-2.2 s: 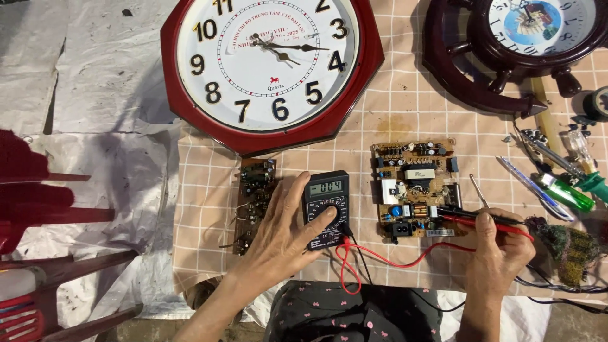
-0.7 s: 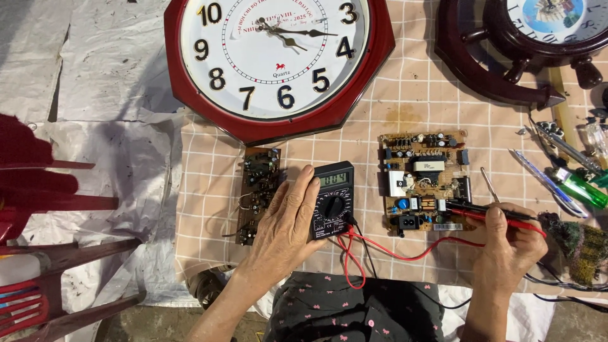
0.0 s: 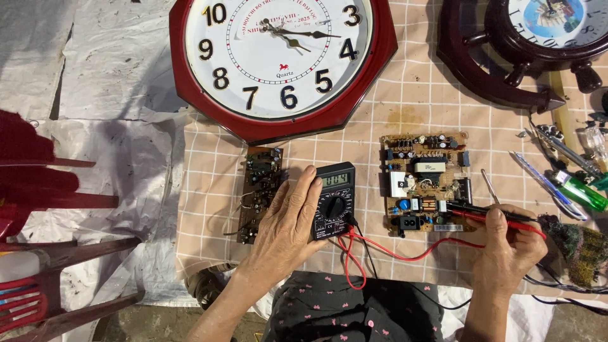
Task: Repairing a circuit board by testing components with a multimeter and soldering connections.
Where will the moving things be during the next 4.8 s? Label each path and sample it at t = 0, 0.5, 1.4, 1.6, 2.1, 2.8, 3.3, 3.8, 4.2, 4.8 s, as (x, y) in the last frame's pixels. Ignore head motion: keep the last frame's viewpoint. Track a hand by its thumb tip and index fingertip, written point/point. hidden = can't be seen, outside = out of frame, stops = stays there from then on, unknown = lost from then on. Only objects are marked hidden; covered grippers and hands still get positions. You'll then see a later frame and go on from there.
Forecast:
black digital multimeter: (333, 200) (332, 201) (332, 202) (333, 202) (332, 202) (332, 201) (332, 202) (330, 196) (325, 183) (324, 180)
left hand: (326, 240)/(319, 181) (325, 241)/(320, 182) (325, 237)/(320, 182) (323, 238)/(319, 183) (323, 239)/(320, 183) (324, 240)/(320, 182) (325, 239)/(320, 182) (326, 242)/(317, 169) (316, 229)/(321, 151) (330, 179)/(317, 170)
right hand: (493, 209)/(494, 228) (493, 207)/(493, 235) (493, 207)/(490, 226) (493, 206)/(495, 237) (493, 208)/(500, 243) (493, 208)/(501, 246) (492, 206)/(506, 251) (493, 205)/(492, 234) (493, 205)/(491, 214) (493, 206)/(490, 229)

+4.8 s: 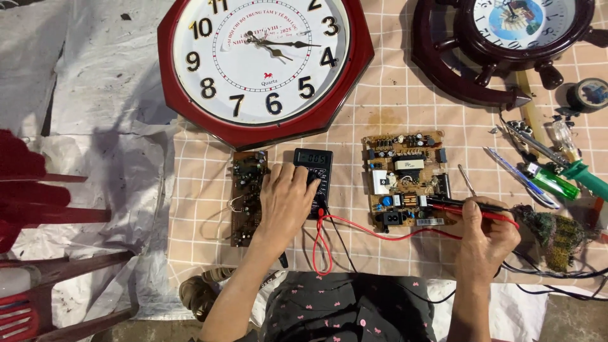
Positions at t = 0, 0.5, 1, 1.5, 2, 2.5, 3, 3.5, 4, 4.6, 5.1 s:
black digital multimeter: (312, 182) (311, 182) (308, 180) (288, 175) stops
red and black test probes: (468, 207) (467, 207) (467, 206) (481, 220) (361, 242) (330, 127) (326, 127) (321, 140) (318, 144) stops
left hand: (315, 180)/(303, 172) (311, 176)/(306, 179) (307, 173)/(304, 178) (297, 174)/(282, 178) (352, 288)/(391, 256) (299, 234)/(302, 221) (292, 216)/(291, 211) (293, 217)/(290, 212) (252, 213)/(252, 207) (228, 199)/(226, 201) (235, 197)/(231, 197)
right hand: (470, 199)/(469, 221) (470, 198)/(467, 217) (473, 199)/(484, 235) (487, 219)/(485, 224) (375, 239)/(360, 234) (333, 133)/(328, 139) (347, 131)/(336, 134) (342, 145)/(323, 149) (379, 194)/(360, 178) (476, 256)/(475, 245) (487, 274)/(485, 262)

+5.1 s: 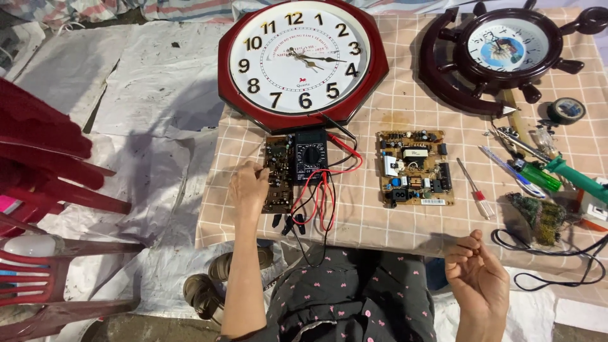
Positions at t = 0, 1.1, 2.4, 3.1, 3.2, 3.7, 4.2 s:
dark brown circuit board with white wires: (277, 174) (282, 174) (407, 158) stops
left hand: (266, 171)/(262, 172) (265, 164)/(266, 160) (391, 144)/(391, 144) (399, 148)/(397, 140) (396, 149)/(392, 137) (399, 174)/(389, 167) (390, 169)/(390, 165)
right hand: (481, 243)/(480, 234) (489, 268)/(485, 256) (465, 217)/(469, 183) (452, 199)/(451, 188) (453, 199)/(451, 188) (441, 200)/(446, 187) (434, 192)/(435, 187)

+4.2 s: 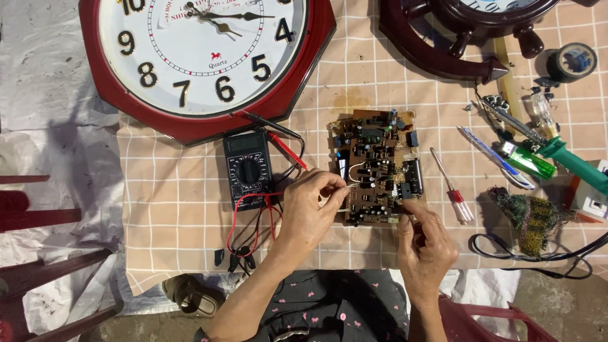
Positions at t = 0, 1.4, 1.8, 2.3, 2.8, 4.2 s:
left hand: (347, 191)/(346, 187) (359, 220)/(358, 218) (354, 214)/(354, 214) (347, 208)/(346, 210) (349, 199)/(348, 202) (351, 201)/(349, 199)
right hand: (403, 214)/(405, 204) (373, 214)/(364, 227) (373, 212)/(363, 224) (419, 206)/(415, 216) (401, 207)/(404, 208) (409, 207)/(409, 208)

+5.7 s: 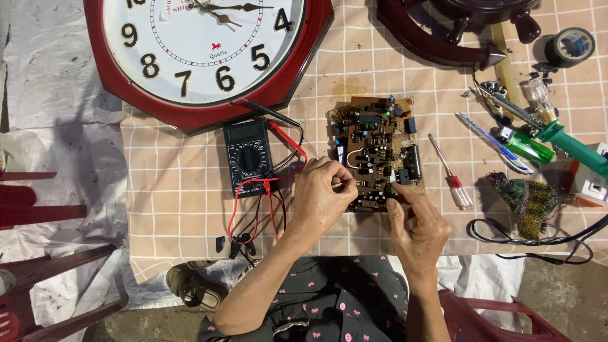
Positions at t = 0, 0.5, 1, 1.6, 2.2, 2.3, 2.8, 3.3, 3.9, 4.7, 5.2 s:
left hand: (351, 185)/(346, 186) (354, 185)/(348, 186) (354, 183)/(353, 182) (356, 190)/(354, 189) (358, 193)/(356, 194) (356, 194)/(354, 195) (357, 198)/(356, 202) (355, 197)/(352, 200) (358, 203)/(355, 208) (355, 199)/(352, 202) (356, 199)/(351, 202)
right hand: (392, 199)/(393, 186) (390, 198)/(391, 187) (390, 199)/(392, 188) (364, 194)/(368, 184) (367, 189)/(365, 195) (368, 190)/(366, 196) (373, 194)/(366, 198) (366, 205)/(373, 200) (369, 200)/(365, 203) (362, 198)/(361, 197) (375, 199)/(372, 200)

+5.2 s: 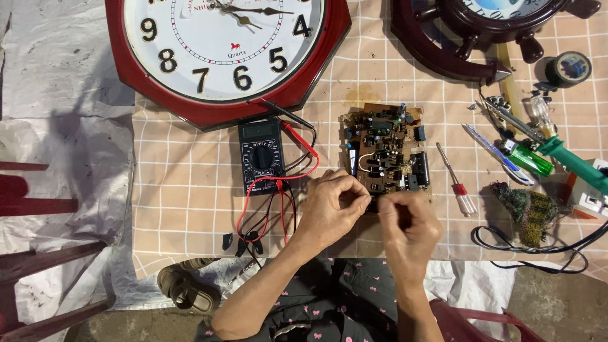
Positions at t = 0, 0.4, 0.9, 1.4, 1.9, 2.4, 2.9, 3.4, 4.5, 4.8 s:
left hand: (369, 200)/(363, 204) (360, 189)/(358, 191) (357, 188)/(355, 189) (357, 186)/(357, 189) (365, 188)/(359, 190) (366, 186)/(360, 188) (367, 189)/(368, 186) (369, 188)/(370, 184) (365, 182)/(367, 176) (339, 170)/(340, 156)
right hand: (387, 201)/(384, 202) (420, 197)/(423, 192) (413, 200)/(411, 195) (413, 202)/(408, 191) (412, 198)/(405, 191) (411, 199)/(405, 194) (414, 197)/(406, 190) (412, 199)/(406, 192) (467, 205)/(469, 195) (472, 210)/(477, 203)

